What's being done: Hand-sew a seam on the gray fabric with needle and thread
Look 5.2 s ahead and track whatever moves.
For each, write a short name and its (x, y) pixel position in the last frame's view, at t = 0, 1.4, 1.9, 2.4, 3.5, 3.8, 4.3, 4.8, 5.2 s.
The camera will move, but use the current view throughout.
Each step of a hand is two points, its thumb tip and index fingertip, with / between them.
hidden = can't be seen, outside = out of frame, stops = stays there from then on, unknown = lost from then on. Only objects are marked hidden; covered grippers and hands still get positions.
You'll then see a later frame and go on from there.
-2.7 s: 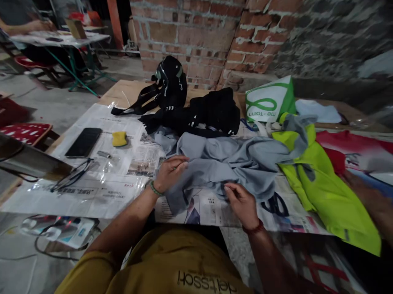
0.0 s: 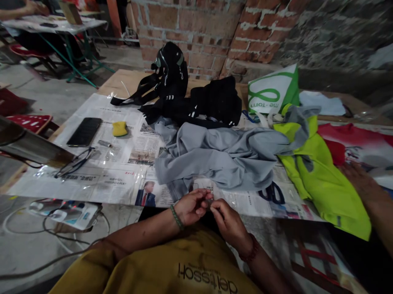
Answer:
sewing needle with thread: (209, 201) hidden hidden (241, 166) (228, 161) (227, 162) (218, 171) (210, 172) (209, 170)
left hand: (208, 192)/(209, 192) (191, 197)/(189, 202) (186, 209)/(186, 213) (178, 139)/(179, 138) (201, 167)/(204, 170) (206, 167)/(209, 165) stops

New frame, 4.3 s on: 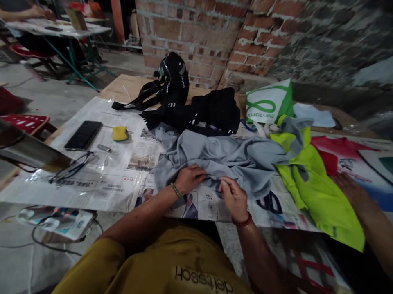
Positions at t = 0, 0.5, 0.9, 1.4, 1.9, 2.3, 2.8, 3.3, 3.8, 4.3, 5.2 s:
sewing needle with thread: (219, 180) (210, 180) (209, 179) (208, 178) (208, 175) (208, 173) (209, 170) (209, 167) (211, 161) (214, 152) (234, 125)
left hand: (205, 175)/(207, 176) (208, 176)/(209, 176) (206, 176)/(210, 176) (205, 175)/(209, 175) (203, 174)/(208, 173) (204, 174)/(209, 174) (205, 174)/(209, 174) (205, 173)/(207, 172) (205, 174)/(206, 175) (202, 174)/(204, 170) (201, 172)/(201, 170)
right hand: (222, 183)/(218, 180) (212, 185)/(208, 184) (210, 183)/(207, 182) (210, 182)/(206, 182) (210, 179)/(210, 177) (222, 177)/(220, 176) (206, 169)/(204, 171) (212, 165)/(211, 168) (215, 158)/(214, 159) (217, 150)/(218, 148) (236, 121)/(237, 121)

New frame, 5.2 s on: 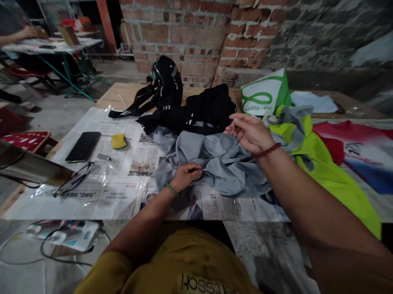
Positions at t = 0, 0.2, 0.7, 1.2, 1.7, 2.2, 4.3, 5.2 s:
sewing needle with thread: (229, 121) (235, 112) (267, 79) (242, 106) (206, 161) (204, 167) hidden (206, 175)
right hand: (231, 117)/(231, 117) (242, 102)/(242, 102) (271, 78)/(273, 72) (251, 95)/(249, 92) (214, 159)/(204, 160) (210, 164)/(203, 166) (177, 193)/(175, 191) (206, 178)/(207, 186)

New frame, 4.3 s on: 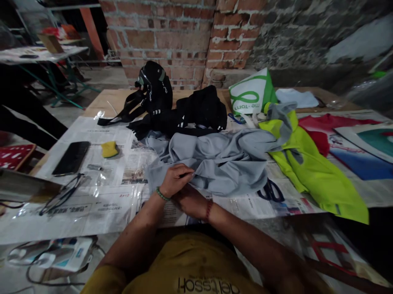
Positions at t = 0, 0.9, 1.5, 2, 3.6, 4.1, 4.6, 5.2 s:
sewing needle with thread: hidden (199, 177) (201, 182) (202, 165) hidden hidden hidden (193, 181)
left hand: (193, 174)/(196, 174) (196, 177)/(199, 178) (195, 174)/(197, 176) (197, 177)/(198, 179) (184, 171)/(186, 171) (181, 167)/(183, 166) (186, 170)/(186, 167) (187, 178)/(190, 176)
right hand: (172, 198)/(170, 196) (200, 180)/(201, 188) (206, 186)/(205, 193) (210, 160)/(211, 164) unknown

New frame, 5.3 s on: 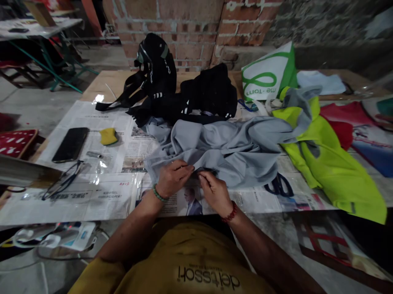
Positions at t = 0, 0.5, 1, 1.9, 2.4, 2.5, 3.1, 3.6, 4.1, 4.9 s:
sewing needle with thread: (198, 172) (197, 172) (196, 172) (198, 169) (211, 152) (200, 156) (197, 167) (198, 167) (201, 165) (222, 131)
right hand: (200, 177)/(193, 176) (200, 176)/(194, 175) (200, 176)/(193, 176) (200, 173)/(199, 171) (215, 158)/(208, 154) (205, 158)/(199, 156) (198, 167)/(197, 168) (199, 166)/(198, 169) (205, 158)/(206, 163) (225, 128)/(223, 128)

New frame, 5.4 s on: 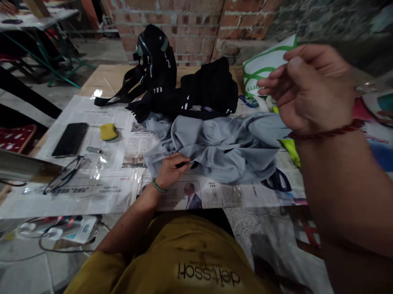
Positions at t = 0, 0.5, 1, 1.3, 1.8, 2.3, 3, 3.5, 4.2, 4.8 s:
sewing needle with thread: (284, 59) (237, 107) (210, 134) (199, 146) (197, 157) (194, 159) (196, 157) (193, 157) (196, 166) (199, 164)

